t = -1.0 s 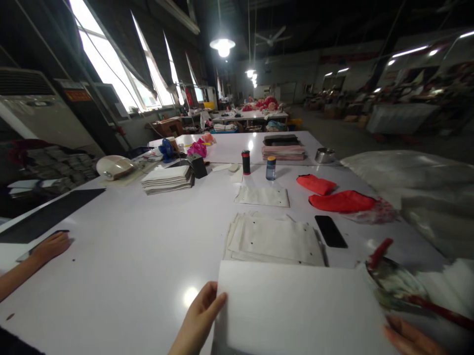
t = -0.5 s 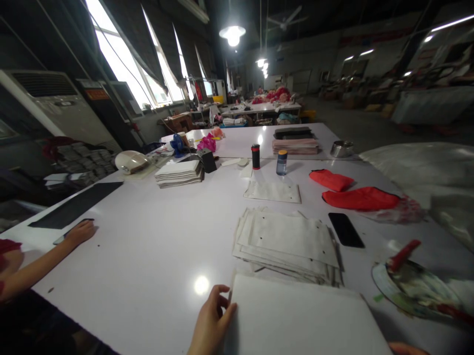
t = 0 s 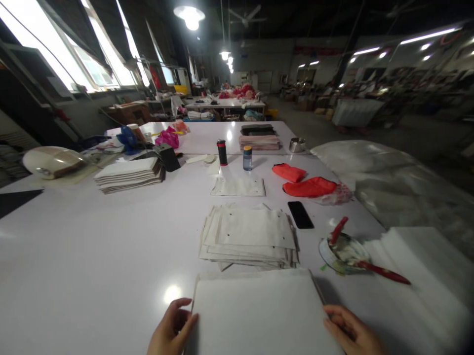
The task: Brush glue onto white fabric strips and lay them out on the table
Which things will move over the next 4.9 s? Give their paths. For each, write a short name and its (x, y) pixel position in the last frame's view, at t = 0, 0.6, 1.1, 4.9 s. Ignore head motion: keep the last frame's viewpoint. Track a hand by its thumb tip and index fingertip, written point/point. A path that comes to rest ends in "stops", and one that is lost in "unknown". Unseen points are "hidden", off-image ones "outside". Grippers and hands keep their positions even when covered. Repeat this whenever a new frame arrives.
white foam sheet: (258, 318) (263, 324) (264, 324) hidden
left hand: (196, 310)/(190, 305) (195, 317)/(192, 304) (254, 342)/(252, 295) unknown
right hand: (327, 322)/(323, 313) (327, 323)/(325, 314) (325, 323)/(325, 315) (277, 209)/(278, 213)

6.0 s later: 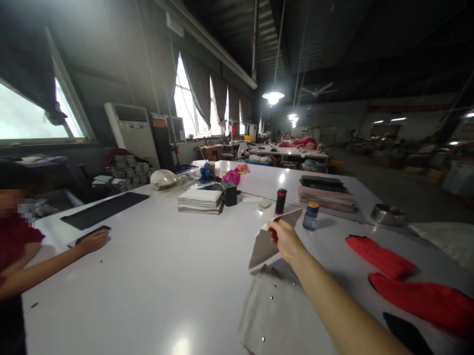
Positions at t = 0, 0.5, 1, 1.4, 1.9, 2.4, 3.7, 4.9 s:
white fabric panel with metal snaps: (268, 245) outside outside outside outside outside outside outside
right hand: (267, 222)/(270, 224) outside outside (169, 301)/(167, 300) (161, 305)/(157, 304) (170, 313)/(167, 305) (200, 328)/(196, 318) (198, 319)/(197, 319)

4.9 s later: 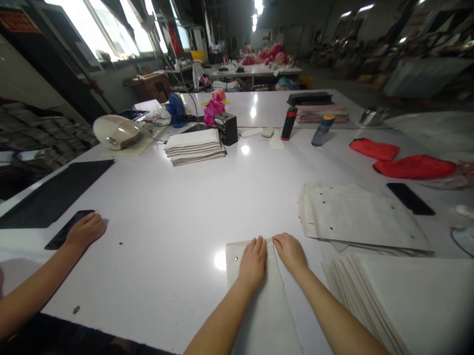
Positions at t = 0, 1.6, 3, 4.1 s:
white foam sheet: (426, 301) (426, 301) (438, 299) outside
stack of padded white fabric panels: (404, 308) (404, 308) (426, 304) outside
white fabric panel with metal snaps: (263, 301) (250, 308) hidden hidden
left hand: (262, 259)/(265, 242) (208, 262)/(205, 264) (440, 303)/(391, 289) (444, 314)/(412, 268)
right hand: (276, 240)/(273, 241) (301, 348)/outside outside outside/(473, 267)

